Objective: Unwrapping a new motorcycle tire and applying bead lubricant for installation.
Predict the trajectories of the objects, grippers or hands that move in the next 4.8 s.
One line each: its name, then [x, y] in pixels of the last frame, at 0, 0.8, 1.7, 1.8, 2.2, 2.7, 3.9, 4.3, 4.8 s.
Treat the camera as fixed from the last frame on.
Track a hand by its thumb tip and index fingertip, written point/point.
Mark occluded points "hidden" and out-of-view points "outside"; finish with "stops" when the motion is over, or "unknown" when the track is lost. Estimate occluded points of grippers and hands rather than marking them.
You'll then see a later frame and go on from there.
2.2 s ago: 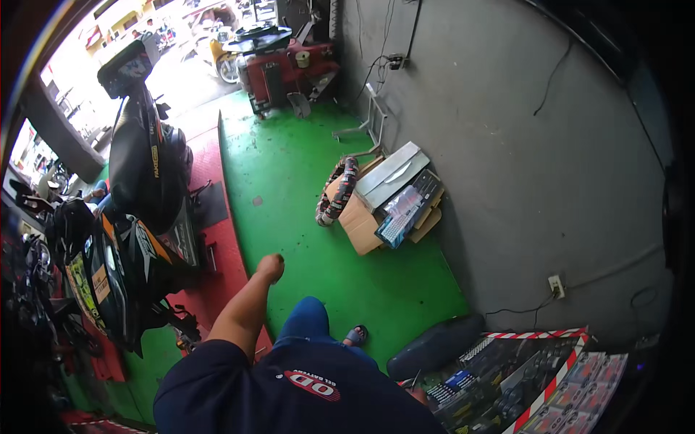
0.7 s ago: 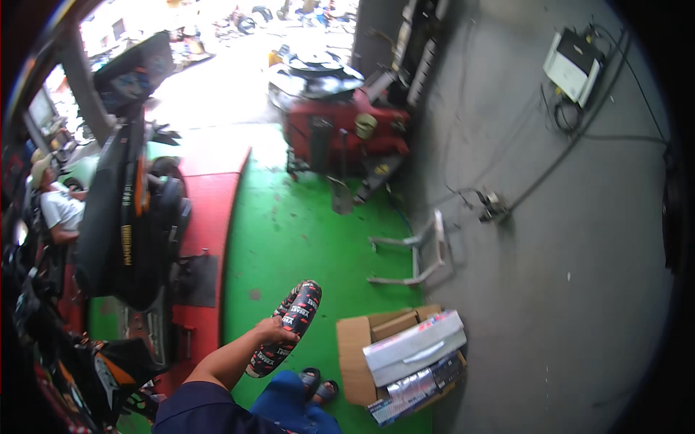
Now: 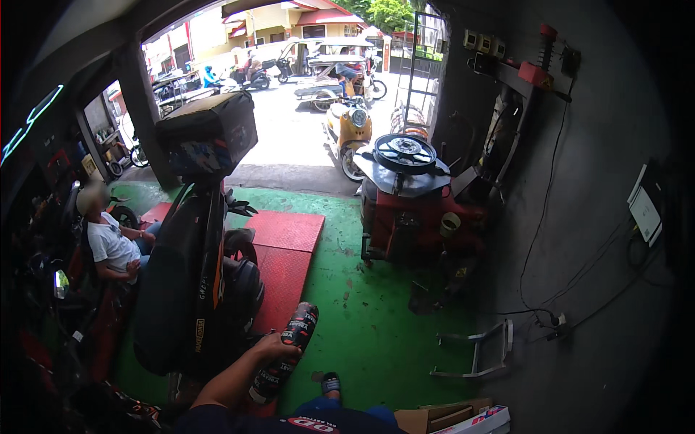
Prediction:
wrapped black and red motorcycle tire: [285, 353] [389, 94] [377, 101] [379, 101] [391, 101] [393, 96] stops
blue-handled scissors: hidden [433, 304] [400, 159] [401, 156] [402, 155] [401, 152] [402, 150] [405, 146] [400, 152]
left hand: [297, 354]/[293, 349] [375, 99]/[373, 97] [389, 92]/[384, 74] [392, 90]/[387, 72] [406, 89]/[400, 74] stops
right hand: [417, 410]/[429, 404] [421, 307]/[435, 306] [401, 150]/[397, 163] [402, 148]/[397, 163] [401, 142]/[397, 155] [399, 143]/[395, 158] [395, 152]/[411, 152] [397, 146]/[411, 146] [393, 153]/[408, 156]

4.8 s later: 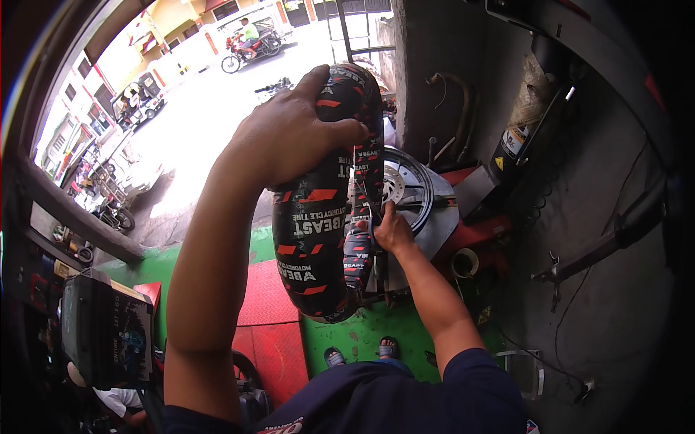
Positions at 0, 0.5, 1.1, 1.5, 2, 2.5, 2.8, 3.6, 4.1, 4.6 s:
wrapped black and red motorcycle tire: [324, 197] [323, 198] [329, 199] [331, 197] [337, 198] [334, 199] [334, 199] [326, 194] [331, 192] [336, 191]
blue-handled scissors: [372, 210] [378, 185] [385, 210] [383, 203] [374, 197] [373, 201] [370, 189] [366, 191] [362, 171] [362, 157]
left hand: [351, 134]/[313, 75] [357, 138]/[321, 72] [365, 135]/[323, 77] [372, 135]/[331, 73] [374, 144]/[334, 76] [370, 134]/[319, 74] [370, 135]/[321, 76] [354, 136]/[311, 76] [357, 133]/[315, 75] [361, 134]/[321, 77]
right hand: [361, 223]/[389, 209] [365, 184]/[388, 182] [394, 206]/[381, 219] [377, 204]/[382, 209] [363, 206]/[392, 194] [361, 208]/[388, 200] [356, 203]/[385, 195] [353, 193]/[374, 191] [349, 181]/[372, 173] [349, 167]/[372, 159]

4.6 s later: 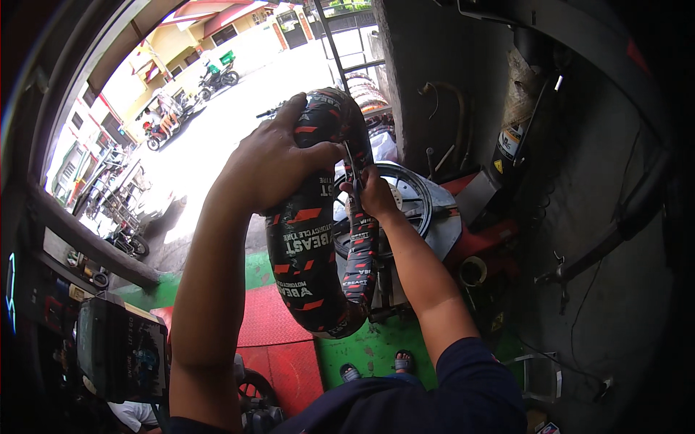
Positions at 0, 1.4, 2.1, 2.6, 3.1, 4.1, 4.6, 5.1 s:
wrapped black and red motorcycle tire: [317, 215] [310, 218] [282, 257] [290, 265] [321, 273] [320, 231] [326, 231] [321, 226]
blue-handled scissors: [354, 176] [357, 287] [339, 175] [388, 280] [387, 285] [380, 270] [386, 267] [377, 255]
left hand: [332, 158]/[295, 107] [253, 140]/[242, 147] [279, 268]/[223, 198] [305, 210]/[261, 151] [367, 213]/[317, 144] [345, 142]/[317, 133] [357, 138]/[320, 137] [349, 133]/[315, 133]
right hand: [342, 188]/[365, 177] [331, 327]/[327, 282] [305, 162]/[304, 151] [386, 271]/[383, 289] [374, 270]/[377, 281] [365, 275]/[393, 266] [390, 253]/[379, 275] [366, 254]/[393, 249]

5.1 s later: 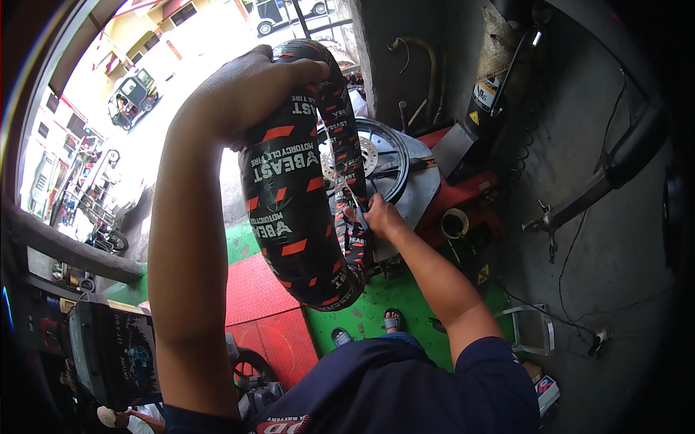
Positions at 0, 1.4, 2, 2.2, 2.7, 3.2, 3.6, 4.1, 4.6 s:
blue-handled scissors: [358, 210] [360, 194] [352, 179] [346, 169] [336, 165] [333, 165] [332, 160] [345, 159] [363, 200]
left hand: [324, 72]/[286, 80] [316, 67]/[283, 75] [315, 72]/[275, 78] [311, 79]/[269, 73] [307, 78]/[265, 85] [303, 85]/[267, 79] [293, 86]/[269, 80] [308, 88]/[274, 80] [275, 60]/[258, 74]
right hand: [347, 209]/[374, 203] [344, 181]/[345, 192] [339, 173]/[345, 187] [329, 168]/[341, 168] [322, 165]/[343, 149] [319, 165]/[340, 159] [322, 158]/[339, 155] [329, 165]/[350, 151] [352, 216]/[353, 189]

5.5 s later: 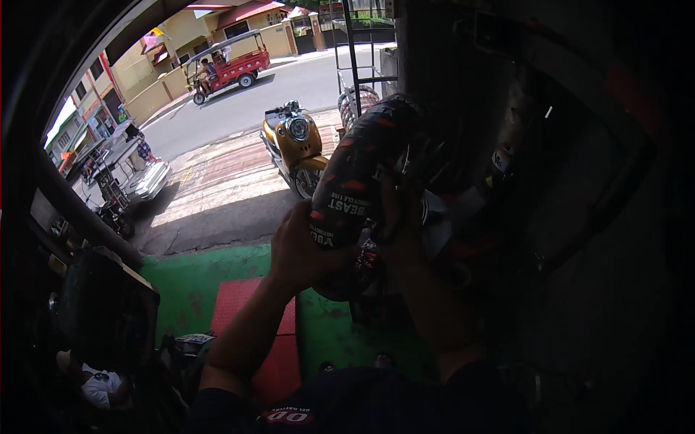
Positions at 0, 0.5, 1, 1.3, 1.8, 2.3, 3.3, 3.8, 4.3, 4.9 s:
wrapped black and red motorcycle tire: [358, 195] [373, 210] [396, 202] [386, 197] [386, 193] [387, 189] [391, 195] [391, 201] [395, 199] [397, 199]
blue-handled scissors: [413, 174] [413, 262] [408, 266] [424, 264] [411, 266] [412, 269] [403, 258] [412, 253] [403, 241] [406, 230]
left hand: [356, 248]/[324, 207] [406, 165]/[361, 123] [428, 170]/[386, 120] [404, 152]/[375, 114] [407, 148]/[382, 115] [408, 147]/[386, 117] [421, 134]/[393, 125] [414, 147]/[384, 116] [424, 154]/[388, 114] [415, 134]/[397, 130]
right hand: [391, 185]/[389, 173] [425, 249]/[404, 271] [411, 258]/[399, 282] [419, 258]/[415, 269] [416, 259]/[402, 276] [414, 264]/[404, 279] [391, 260]/[413, 258] [420, 242]/[405, 263] [395, 225]/[396, 244] [403, 212]/[391, 236]

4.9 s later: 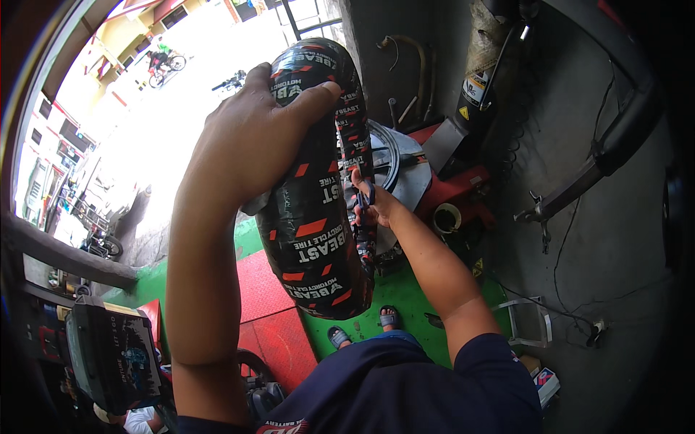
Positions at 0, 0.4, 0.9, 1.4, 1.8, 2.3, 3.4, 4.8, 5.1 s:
wrapped black and red motorcycle tire: [315, 182] [312, 176] [313, 169] [313, 173] [308, 177] [307, 188] [306, 165] [264, 189] [266, 182]
blue-handled scissors: [364, 190] [360, 195] [358, 184] [356, 181] [352, 175] [358, 163] [371, 222] [356, 218] [357, 220]
left hand: [313, 90]/[298, 88] [322, 87]/[274, 90] [331, 84]/[276, 88] [332, 86]/[274, 89] [327, 91]/[269, 89] [340, 102]/[265, 79] [344, 295]/[306, 240] [258, 86]/[250, 86] [256, 75]/[255, 80]
right hand: [354, 172]/[350, 199] [350, 178]/[349, 201] [347, 172]/[351, 184] [344, 170]/[352, 174] [340, 173]/[355, 163] [352, 162]/[364, 148] [351, 256]/[348, 222] [352, 208]/[352, 232] [346, 219]/[356, 225]

